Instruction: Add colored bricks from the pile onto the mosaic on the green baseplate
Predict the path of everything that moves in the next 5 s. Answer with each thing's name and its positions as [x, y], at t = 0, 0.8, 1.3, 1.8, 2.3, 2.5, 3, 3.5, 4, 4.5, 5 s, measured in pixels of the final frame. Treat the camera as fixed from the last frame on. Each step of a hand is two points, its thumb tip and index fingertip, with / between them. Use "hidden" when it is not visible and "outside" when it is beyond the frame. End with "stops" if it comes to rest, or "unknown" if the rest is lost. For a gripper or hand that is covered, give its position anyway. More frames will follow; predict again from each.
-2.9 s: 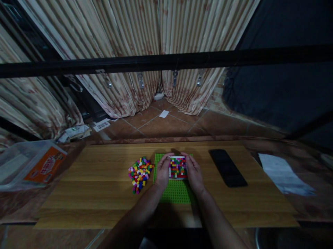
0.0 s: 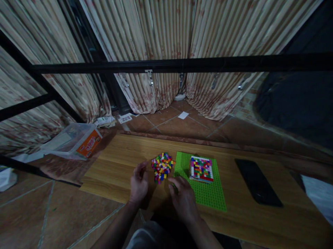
small blue brick: hidden [167, 175] [214, 170] [212, 169] [210, 165] [211, 166] hidden hidden hidden hidden hidden
left hand: [148, 170]/[147, 165] [151, 171]/[153, 167] [152, 171]/[152, 167] [152, 171]/[152, 167] [152, 171]/[152, 168] [159, 169]/[159, 163] [204, 159]/[204, 153] [205, 160]/[207, 158] [203, 159]/[206, 157] [197, 157]/[199, 155] [199, 155]/[198, 154]
right hand: [171, 184]/[165, 181] [167, 179]/[165, 173] [215, 173]/[212, 168] [213, 167]/[209, 166] [210, 165]/[208, 164] [213, 165]/[215, 161] [212, 159]/[208, 159] [211, 160]/[207, 159] [217, 159]/[208, 158] [207, 158]/[202, 156] [208, 157]/[203, 156]

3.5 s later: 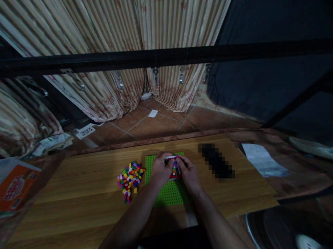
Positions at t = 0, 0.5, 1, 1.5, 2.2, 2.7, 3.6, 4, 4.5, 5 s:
left hand: [172, 159]/[174, 156] [171, 158]/[173, 156] [165, 158]/[167, 155] [165, 156]/[165, 155] [162, 156]/[166, 160] [160, 158]/[165, 159] [170, 161]/[167, 160] [169, 162]/[168, 159] [167, 166]/[168, 159] [166, 165]/[167, 160]
right hand: [176, 158]/[175, 157] [181, 155]/[175, 155] [173, 157]/[171, 155] [174, 156]/[171, 154] [174, 155]/[171, 159] [176, 156]/[171, 157] [171, 160]/[171, 156] [172, 160]/[171, 155] [173, 164]/[171, 156] [173, 164]/[171, 155]

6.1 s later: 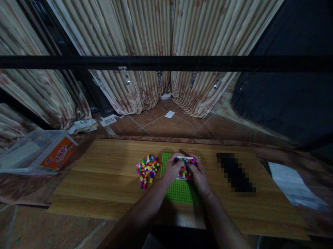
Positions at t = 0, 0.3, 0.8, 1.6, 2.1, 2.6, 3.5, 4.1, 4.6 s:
small yellow brick: [151, 181] [151, 181] [151, 181] [151, 181] hidden hidden [185, 176] [179, 163] [179, 162]
left hand: [183, 163]/[185, 159] [184, 164]/[185, 159] [185, 163]/[185, 160] [146, 177]/[147, 171] [140, 181]/[142, 176] [141, 180]/[141, 176] [176, 179]/[180, 178] [177, 162]/[177, 158] [178, 163]/[177, 156]
right hand: [189, 163]/[189, 156] [189, 163]/[188, 156] [189, 163]/[188, 155] [193, 171]/[194, 166] [151, 183]/[148, 183] [154, 185]/[148, 185] [187, 178]/[183, 176] [183, 164]/[181, 163] [183, 164]/[181, 161]

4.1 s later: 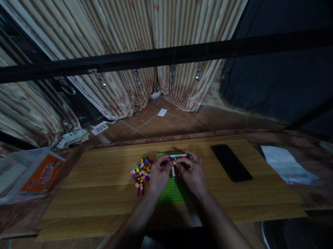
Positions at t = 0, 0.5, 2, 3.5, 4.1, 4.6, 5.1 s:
small yellow brick: hidden hidden hidden [153, 167] [153, 167] [152, 166] [166, 169]
left hand: [172, 162]/[171, 158] [173, 162]/[171, 156] [180, 159]/[177, 154] [152, 170]/[157, 164] [151, 172]/[156, 167] [151, 169]/[157, 165] [167, 170]/[169, 169]
right hand: [178, 164]/[175, 162] [178, 164]/[176, 161] [218, 160]/[237, 159] [192, 178]/[193, 171] [194, 181]/[194, 175] stops

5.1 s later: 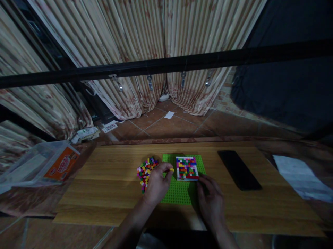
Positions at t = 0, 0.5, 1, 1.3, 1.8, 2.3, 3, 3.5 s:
small yellow brick: [172, 169] [182, 167] [182, 167] [181, 166] hidden hidden [181, 167] hidden
left hand: [172, 170]/[174, 169] [179, 168]/[183, 167] [179, 168]/[182, 167] [180, 168]/[180, 166] [182, 164]/[177, 156] [184, 165]/[179, 155] [177, 160]/[177, 156] [182, 163]/[178, 155]
right hand: [200, 184]/[197, 179] [199, 183]/[197, 179] [199, 183]/[197, 179] [199, 183]/[197, 180] [199, 184]/[197, 179] [200, 184]/[198, 180] [203, 183]/[200, 179] [232, 167]/[248, 165]

